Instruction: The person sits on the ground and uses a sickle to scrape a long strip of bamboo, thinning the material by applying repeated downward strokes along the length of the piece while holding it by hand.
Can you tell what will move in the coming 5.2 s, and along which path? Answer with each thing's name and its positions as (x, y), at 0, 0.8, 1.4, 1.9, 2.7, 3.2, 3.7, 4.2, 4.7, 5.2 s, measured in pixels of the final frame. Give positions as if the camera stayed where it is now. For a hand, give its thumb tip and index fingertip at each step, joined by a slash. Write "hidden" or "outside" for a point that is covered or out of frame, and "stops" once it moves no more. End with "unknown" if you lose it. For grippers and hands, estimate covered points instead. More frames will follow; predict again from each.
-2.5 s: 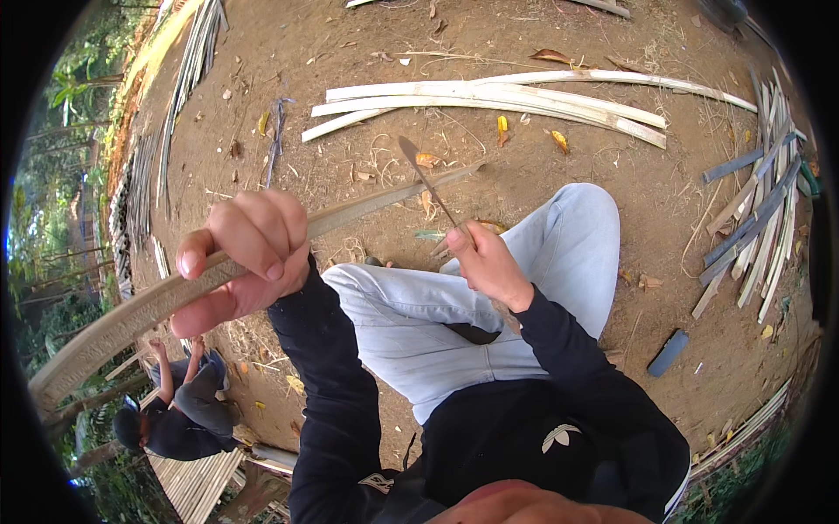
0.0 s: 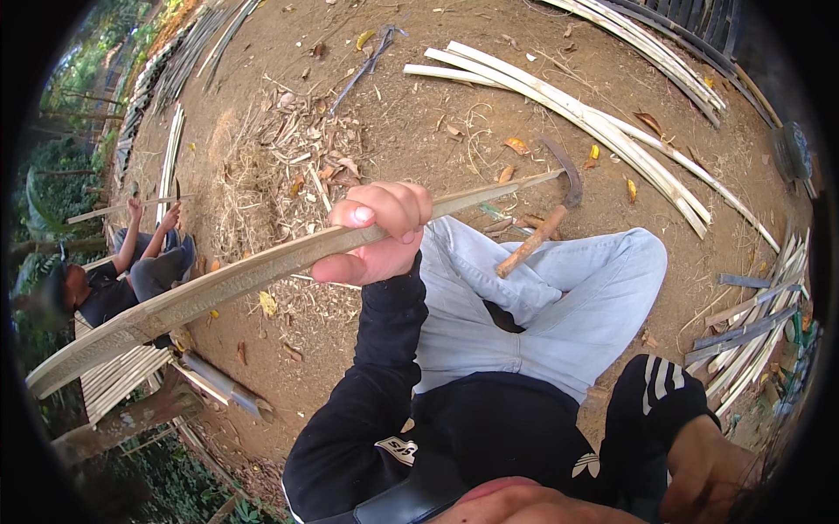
long bamboo strip: (321, 244) (355, 245) (389, 171) (445, 187) (401, 188) (402, 187) (396, 185) (540, 67) (603, 73) (596, 77)
sickle with wooden handle: (564, 208) (593, 189) (516, 228) (509, 229) (485, 226) (486, 224) (486, 228) (562, 194) (572, 197) (571, 189)
left hand: (312, 288)/(358, 213) (306, 301)/(334, 213) (292, 224)/(379, 115) (296, 257)/(367, 188) (263, 230)/(317, 183) (262, 234)/(313, 189) (259, 223)/(310, 180) outside outside outside

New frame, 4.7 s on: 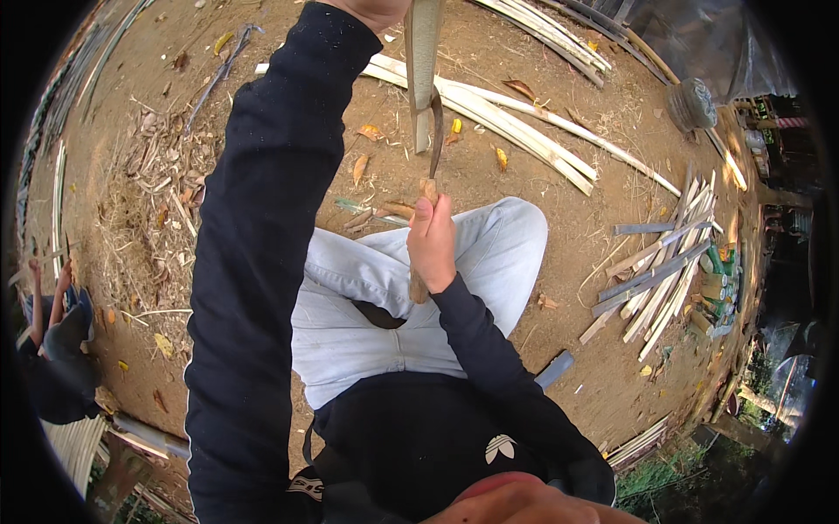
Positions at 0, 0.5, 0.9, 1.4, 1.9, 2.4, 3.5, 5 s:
long bamboo strip: (423, 33) (415, 40) (460, 37) (385, 85) (357, 30) (319, 29) (190, 133) (401, 167)
sickle with wooden handle: (431, 177) (428, 170) (444, 166) (422, 182) (407, 167) (394, 158) (411, 141) (642, 259)
right hand: (425, 201)/(425, 207) (420, 196)/(410, 200) (434, 181)/(437, 182) (425, 191)/(416, 201) (405, 190)/(410, 197) (394, 183)/(398, 191) (404, 180)/(425, 175) (619, 237)/(622, 241)

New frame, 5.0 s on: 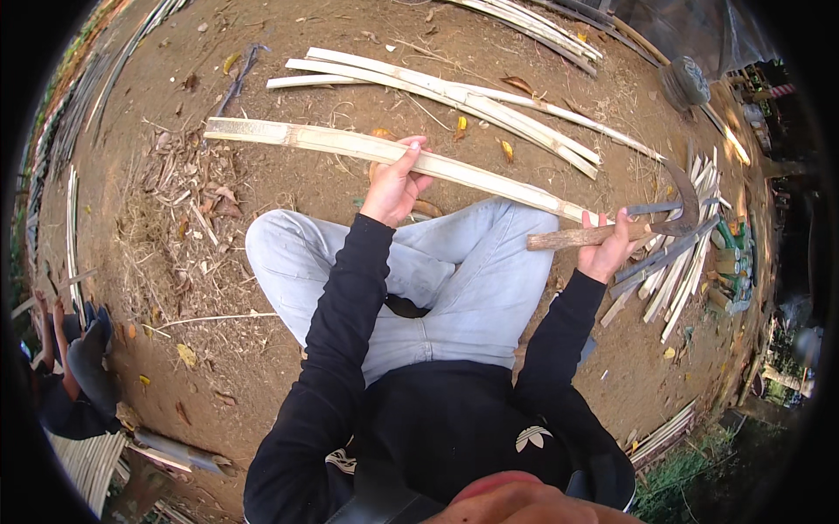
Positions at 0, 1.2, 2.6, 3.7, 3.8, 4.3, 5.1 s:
long bamboo strip: (413, 160) (429, 169) (369, 161) (345, 150) (338, 151) (353, 127) (358, 153)
sickle with wooden handle: (649, 229) (663, 255) (612, 196) (381, 221) (394, 201) (416, 191) (402, 227)
left hand: (414, 142)/(422, 136) (397, 164)/(390, 152) (247, 171)/(262, 173) (195, 236)/(242, 178) (187, 235)/(237, 177) (177, 183)/(245, 125) (203, 240)/(259, 184)
right hand: (624, 210)/(628, 215) (661, 242)/(657, 223) (594, 202)/(591, 189) (397, 235)/(402, 227) (398, 223)/(404, 217) (417, 209)/(423, 206) (417, 251)/(414, 239)

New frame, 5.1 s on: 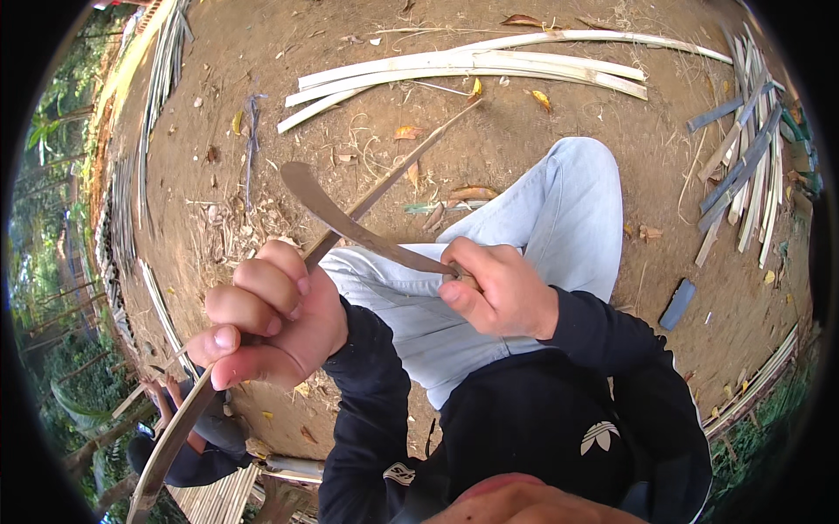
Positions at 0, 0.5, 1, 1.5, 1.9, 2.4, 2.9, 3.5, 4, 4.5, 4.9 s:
long bamboo strip: (316, 253) (304, 261) (300, 258) (333, 280) (362, 285) (357, 288) (339, 296) (327, 294) (282, 318) (274, 294) (218, 0)
sickle with wooden handle: (426, 265) (411, 245) (411, 228) (436, 240) (450, 258) (456, 245) (453, 237) (433, 199) (429, 247) (455, 233) (482, 198)
left hand: (220, 395)/(232, 348) (209, 378)/(220, 336) (213, 378)/(221, 336) (256, 416)/(273, 364) (305, 451)/(321, 380) (281, 443)/(298, 373) (267, 417)/(277, 369) (261, 407)/(266, 363) (205, 468)/(211, 411) (185, 462)/(189, 385) unknown
right hand: (443, 292)/(447, 267) (426, 281)/(434, 259) (425, 268)/(438, 257) (454, 263)/(472, 247) (472, 281)/(486, 265) (462, 268)/(480, 257) (463, 254)/(484, 239) (437, 217)/(455, 211) (438, 283)/(453, 272) (456, 261)/(468, 250) (465, 231)/(471, 210)

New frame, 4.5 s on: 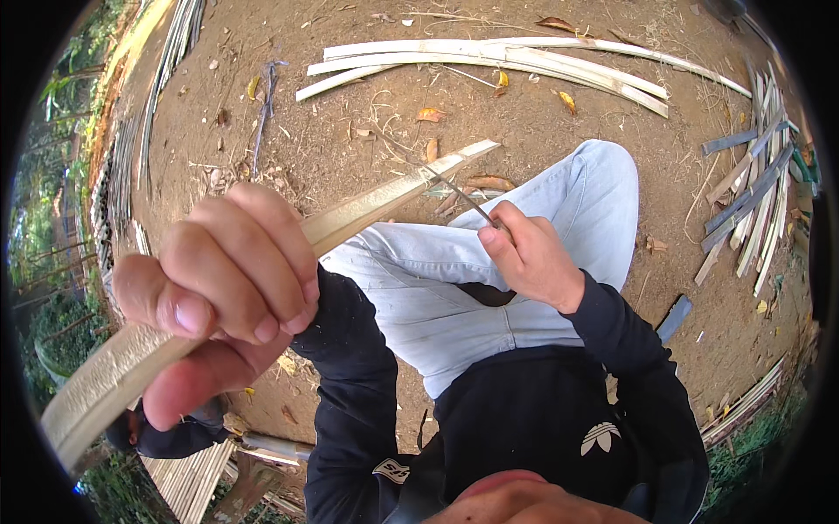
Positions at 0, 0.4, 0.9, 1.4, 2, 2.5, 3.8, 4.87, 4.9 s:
long bamboo strip: (325, 231) outside outside (439, 4) (457, 56) (418, 68) (311, 102) (149, 249) (148, 257)
sickle with wooden handle: (484, 214) (523, 177) (499, 203) (497, 209) (504, 210) (489, 197) (453, 193) (518, 140) (515, 140)
right hand: (483, 241)/(493, 233) (506, 206)/(508, 189) (498, 256)/(492, 212) (516, 235)/(474, 214) (523, 246)/(473, 246) (502, 237)/(462, 231) (454, 208)/(459, 206) (498, 157)/(510, 143) (498, 159)/(511, 144)

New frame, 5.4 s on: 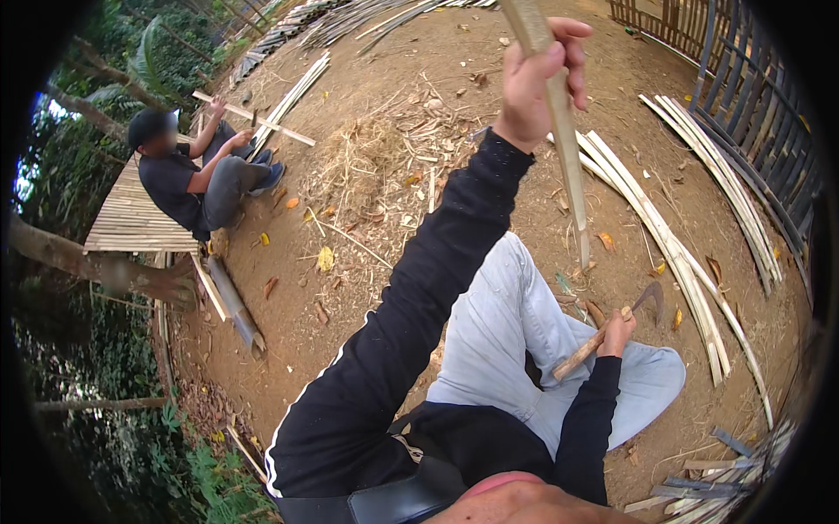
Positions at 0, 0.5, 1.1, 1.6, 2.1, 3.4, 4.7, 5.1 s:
long bamboo strip: (558, 98) (716, 157) (625, 108) (626, 178) (606, 204) (612, 172) (683, 178) (658, 177)
sickle with wooden handle: (631, 309) (640, 312) (631, 305) (624, 295) (570, 292) (579, 304) (621, 297) (618, 282)
left hand: (558, 46)/(582, 35) (742, 113)/(758, 158) (568, 10)/(634, 44) (537, 82)/(632, 97) (565, 163)/(607, 140) (556, 81)/(616, 97) (682, 87)/(675, 87) (605, 73)/(660, 95)
right hand: (614, 310)/(620, 308) (629, 304)/(651, 306) (623, 299)/(643, 301) (618, 313)/(616, 294) (576, 310)/(573, 310) (600, 318)/(583, 317) (627, 316)/(595, 310) (622, 299)/(597, 299)

